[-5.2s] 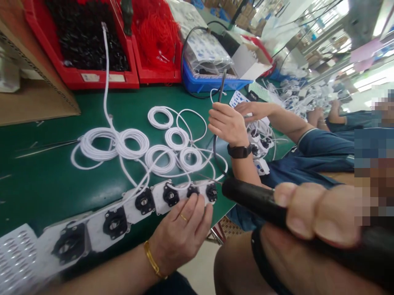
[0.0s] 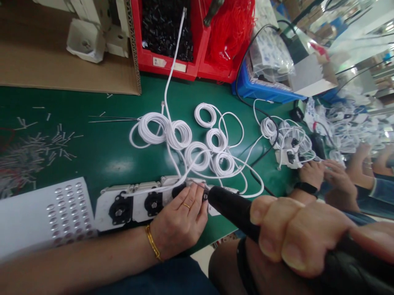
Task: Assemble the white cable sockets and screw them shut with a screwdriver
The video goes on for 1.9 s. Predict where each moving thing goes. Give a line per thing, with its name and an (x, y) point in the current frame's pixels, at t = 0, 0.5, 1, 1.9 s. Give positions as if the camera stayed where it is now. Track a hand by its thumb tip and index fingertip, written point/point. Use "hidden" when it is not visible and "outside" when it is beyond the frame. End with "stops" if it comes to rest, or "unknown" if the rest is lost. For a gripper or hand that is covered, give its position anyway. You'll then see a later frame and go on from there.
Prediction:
left hand: (204, 212)/(207, 201) (204, 212)/(208, 201) (204, 210)/(206, 204) (181, 215)/(191, 205)

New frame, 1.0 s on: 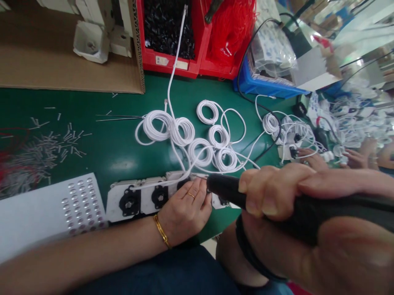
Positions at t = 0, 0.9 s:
left hand: (208, 202)/(210, 197) (187, 207)/(196, 198)

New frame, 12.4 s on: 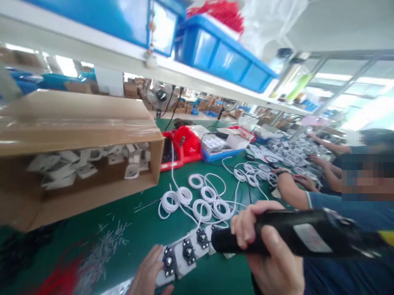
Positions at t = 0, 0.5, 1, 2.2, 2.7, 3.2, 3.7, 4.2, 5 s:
black electric screwdriver: (286, 234) (232, 175) (212, 132) (209, 138) stops
row of white sockets with coiled cables: (194, 247) (194, 247) (194, 247) (199, 240) (196, 236) (206, 243) (206, 234) (206, 235) (198, 238)
left hand: (167, 280)/(171, 256) (244, 210)/(229, 207) (221, 137)/(217, 134) (195, 275)/(196, 236) (199, 261)/(194, 224) (212, 269)/(197, 242) (189, 229)/(188, 213) (186, 250)/(185, 218) (225, 255)/(226, 226)
right hand: (270, 226)/(260, 210) (307, 235)/(294, 219) (256, 228)/(251, 235) (237, 274)/(225, 231) (220, 246)/(213, 221) (221, 235)/(211, 220) (230, 222)/(223, 209) (241, 242)/(234, 222) (236, 256)/(232, 224)

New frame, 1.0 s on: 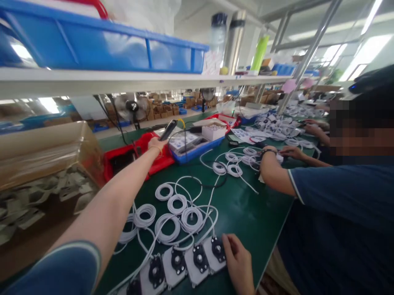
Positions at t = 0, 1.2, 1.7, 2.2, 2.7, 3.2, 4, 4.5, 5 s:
black electric screwdriver: (166, 134) (172, 140) stops
row of white sockets with coiled cables: (175, 266) (169, 266) (166, 262) (173, 269) (168, 260) (171, 260) (157, 269) (178, 263) (156, 273)
left hand: (171, 138)/(167, 135) outside/(138, 275) outside/(142, 257) outside/(145, 281) (126, 270)/(131, 245) outside/(131, 252) (183, 288)/(185, 247) (179, 284)/(184, 251) (159, 260)/(158, 240)
right hand: (222, 238)/(221, 247) outside/(180, 255) (176, 278)/(169, 243) (176, 262)/(169, 242) (182, 243)/(178, 225) (205, 263)/(198, 236) (194, 288)/(191, 241) (193, 254)/(189, 243) (184, 272)/(186, 251)

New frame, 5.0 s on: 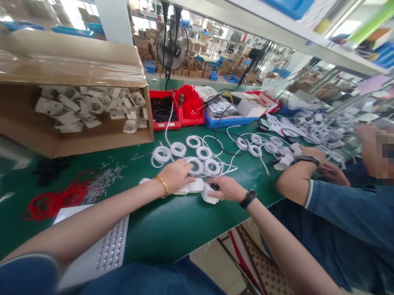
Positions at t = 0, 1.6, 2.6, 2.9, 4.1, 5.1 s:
row of white sockets with coiled cables: (185, 187) (192, 186) (243, 147) (239, 148) stops
metal tweezers: (142, 157) (142, 157) (142, 157) (142, 157) (142, 157) (147, 147)
left hand: (193, 180)/(192, 169) (179, 188)/(179, 175) (233, 147)/(225, 138) (201, 153)/(196, 140) outside/(5, 270) (21, 219)/(7, 196)
right hand: (206, 193)/(206, 184) (206, 182)/(219, 171) (245, 150)/(248, 145) (207, 175)/(210, 166) unknown

